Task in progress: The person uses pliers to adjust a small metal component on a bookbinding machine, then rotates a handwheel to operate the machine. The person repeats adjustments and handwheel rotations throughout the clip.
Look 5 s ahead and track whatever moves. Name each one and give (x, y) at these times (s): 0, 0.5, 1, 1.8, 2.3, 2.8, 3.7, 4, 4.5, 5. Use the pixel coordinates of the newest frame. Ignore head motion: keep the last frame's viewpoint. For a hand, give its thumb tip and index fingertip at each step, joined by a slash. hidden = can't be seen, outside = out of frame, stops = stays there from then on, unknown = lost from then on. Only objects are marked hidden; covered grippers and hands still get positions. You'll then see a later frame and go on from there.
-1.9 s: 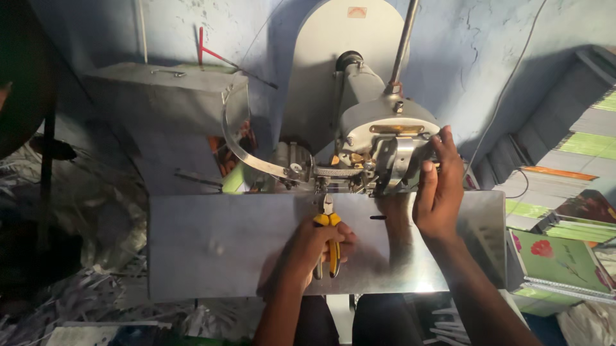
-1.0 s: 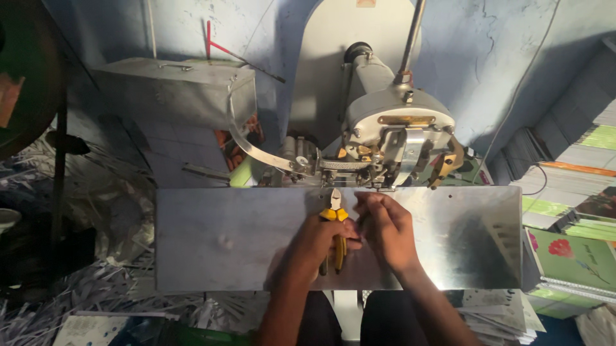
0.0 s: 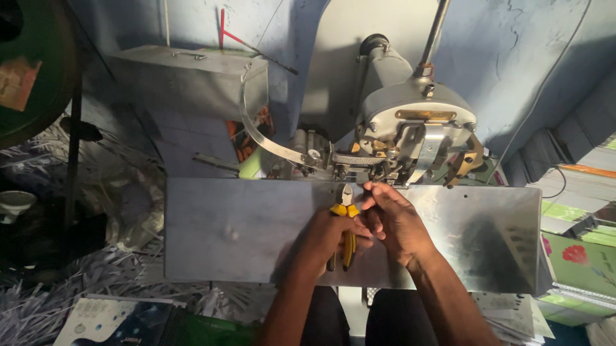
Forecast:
yellow-handled cutting pliers: (345, 216) (344, 216) (344, 217) (345, 217) (341, 217) (337, 220) (310, 205) (298, 212) stops
left hand: (358, 222)/(362, 226) (360, 225)/(364, 226) (358, 226)/(364, 227) (359, 224)/(365, 225) (360, 228)/(362, 229) (352, 221)/(357, 223) (324, 212)/(330, 208) (309, 215)/(319, 213) stops
right hand: (380, 189)/(366, 187) (381, 191)/(367, 189) (384, 192)/(369, 189) (394, 191)/(380, 186) (373, 197)/(359, 190) (350, 187)/(334, 185) (343, 182)/(333, 180) (340, 183)/(331, 180) (343, 183)/(335, 182) (360, 186)/(350, 186)

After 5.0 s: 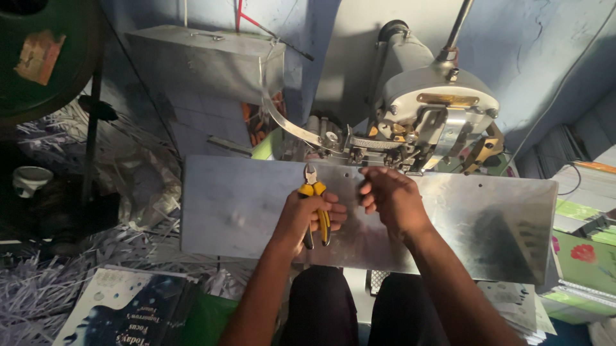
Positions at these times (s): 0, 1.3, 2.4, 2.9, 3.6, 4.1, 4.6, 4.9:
yellow-handled cutting pliers: (313, 196) (356, 205) (360, 196) (360, 193) (364, 189) stops
left hand: (324, 201)/(334, 199) (361, 216)/(370, 212) (369, 218)/(373, 211) (373, 208)/(378, 208) (370, 207)/(371, 215) (372, 210)/(370, 219) (375, 210)/(373, 217) (375, 208)/(375, 214)
right hand: (374, 173)/(364, 173) (368, 189)/(363, 191) (370, 179)/(363, 188) (371, 174)/(364, 190) (359, 185)/(355, 192) (362, 186)/(356, 190) stops

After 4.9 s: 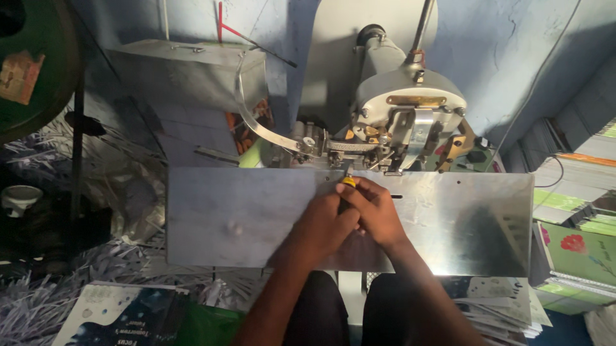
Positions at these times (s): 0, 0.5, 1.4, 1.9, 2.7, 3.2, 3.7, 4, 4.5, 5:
yellow-handled cutting pliers: (346, 191) (346, 192) (349, 192) (347, 192) (348, 195) (328, 197) (329, 199) stops
left hand: (354, 210)/(357, 216) (352, 209)/(353, 213) (355, 212)/(353, 218) (352, 212)/(352, 216) (352, 222)/(354, 228) (328, 218)/(322, 188) (333, 214)/(325, 187) (334, 215)/(324, 189) stops
right hand: (342, 188)/(338, 190) (342, 187)/(339, 189) (345, 187)/(340, 187) (343, 189)/(343, 187) (342, 190)/(344, 198) (342, 190)/(344, 200) (347, 189)/(343, 199) (352, 191)/(344, 193) (377, 188)/(370, 184) (384, 182)/(373, 176)

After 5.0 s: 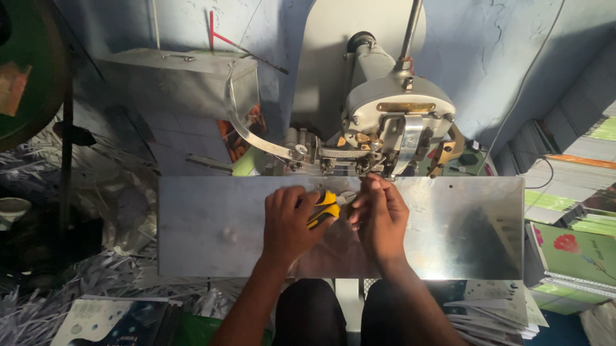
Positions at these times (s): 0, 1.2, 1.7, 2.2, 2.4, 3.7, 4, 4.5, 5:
right hand: (377, 185)/(366, 179) (369, 184)/(354, 183) (358, 190)/(350, 176) (345, 203)/(353, 175) (342, 202)/(349, 178) (327, 198)/(321, 179) (315, 206)/(322, 177) (307, 211)/(321, 177) (332, 213)/(336, 176)

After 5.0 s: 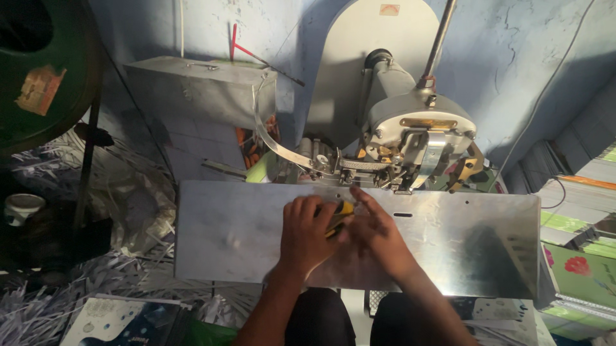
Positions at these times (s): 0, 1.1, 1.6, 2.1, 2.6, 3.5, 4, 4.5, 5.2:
right hand: (351, 223)/(354, 186) (406, 221)/(407, 197) (453, 202)/(445, 195) (482, 157)/(478, 154) (463, 146)/(442, 163) (461, 150)/(449, 166) (444, 182)/(461, 148) (445, 180)/(473, 154) (445, 183)/(462, 158)

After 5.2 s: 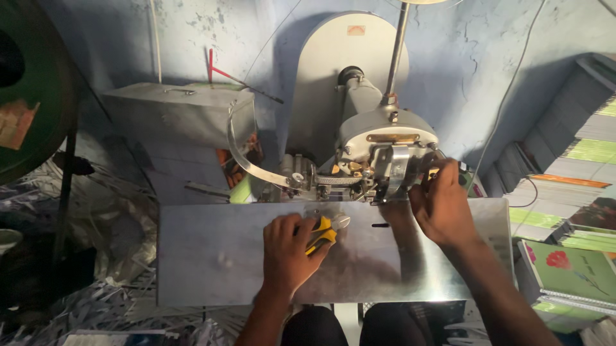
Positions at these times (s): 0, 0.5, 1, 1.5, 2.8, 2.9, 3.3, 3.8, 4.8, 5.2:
curved brass machine lever: (434, 171) (433, 161) (434, 159) (431, 171) (433, 163) (434, 161) (436, 143) (437, 127) (431, 105) (429, 100)
right hand: (418, 189)/(431, 164) (416, 180)/(435, 165) (419, 180)/(440, 163) (410, 198)/(435, 165) (417, 192)/(438, 129) (416, 191)/(437, 127) (423, 176)/(436, 110) (423, 157)/(441, 93) (427, 112)/(434, 95) (428, 104)/(434, 92)

